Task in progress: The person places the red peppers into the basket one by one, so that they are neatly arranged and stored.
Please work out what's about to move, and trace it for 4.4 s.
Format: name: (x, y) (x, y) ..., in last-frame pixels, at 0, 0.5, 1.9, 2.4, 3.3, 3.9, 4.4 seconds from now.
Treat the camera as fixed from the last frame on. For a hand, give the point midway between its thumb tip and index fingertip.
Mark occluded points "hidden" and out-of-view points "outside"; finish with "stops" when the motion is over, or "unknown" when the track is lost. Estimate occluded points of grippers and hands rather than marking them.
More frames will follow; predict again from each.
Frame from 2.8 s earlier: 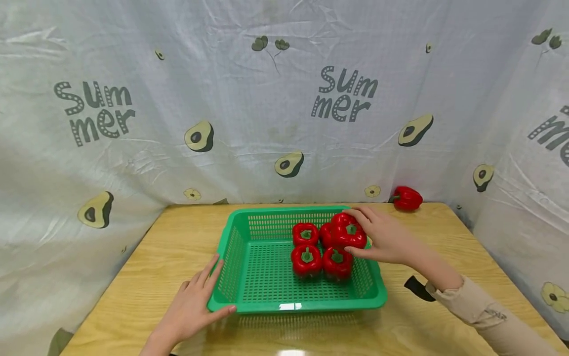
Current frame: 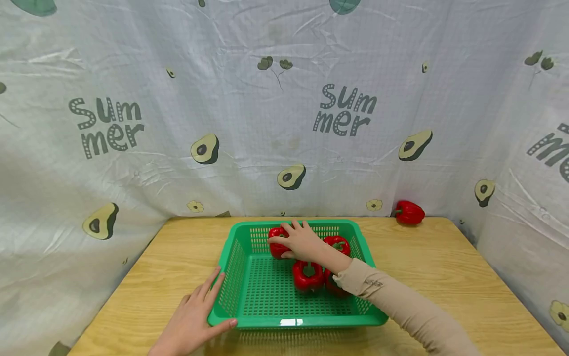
right hand: (271, 249) (271, 250) (269, 251) (279, 250) (330, 242) (375, 234) (395, 232)

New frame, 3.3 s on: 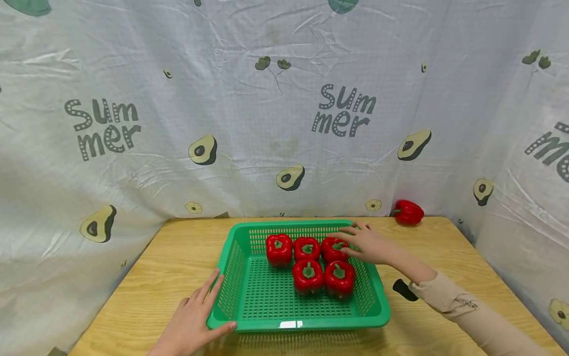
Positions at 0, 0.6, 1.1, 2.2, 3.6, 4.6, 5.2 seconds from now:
red bell pepper: (408, 213) (408, 213) (408, 213) (407, 213) (408, 217) (415, 225) (417, 226)
right hand: (331, 243) (375, 234) (395, 233) (407, 219) (400, 218) (406, 224) (410, 224)

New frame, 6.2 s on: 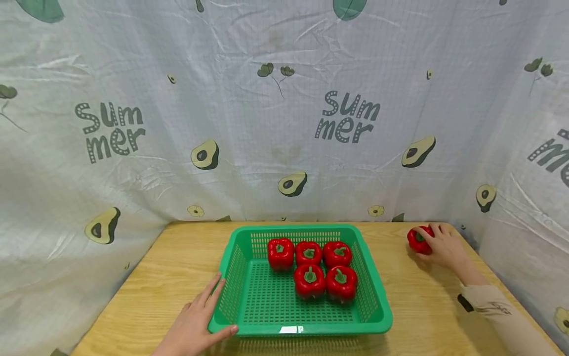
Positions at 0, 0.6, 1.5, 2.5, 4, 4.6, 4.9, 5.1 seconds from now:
red bell pepper: (422, 240) (411, 248) (398, 256) (386, 255) (317, 268) (293, 274) (287, 276) (283, 277)
right hand: (412, 242) (403, 251) (386, 257) (373, 255) (306, 272) (281, 277) (274, 280) (271, 281)

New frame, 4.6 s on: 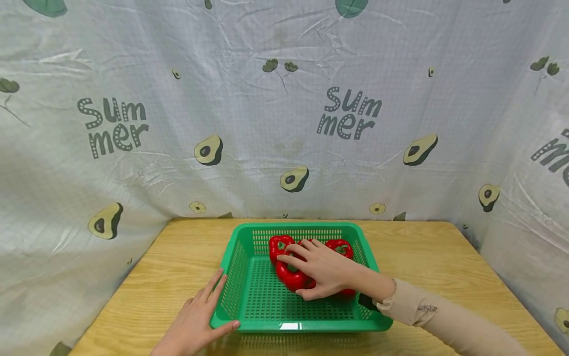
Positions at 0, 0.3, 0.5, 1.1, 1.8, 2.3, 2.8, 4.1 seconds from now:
red bell pepper: (294, 271) (288, 273) (285, 274) (280, 278) stops
right hand: (282, 273) (275, 277) (272, 278) (267, 285) (268, 290) (268, 289) (269, 285) unknown

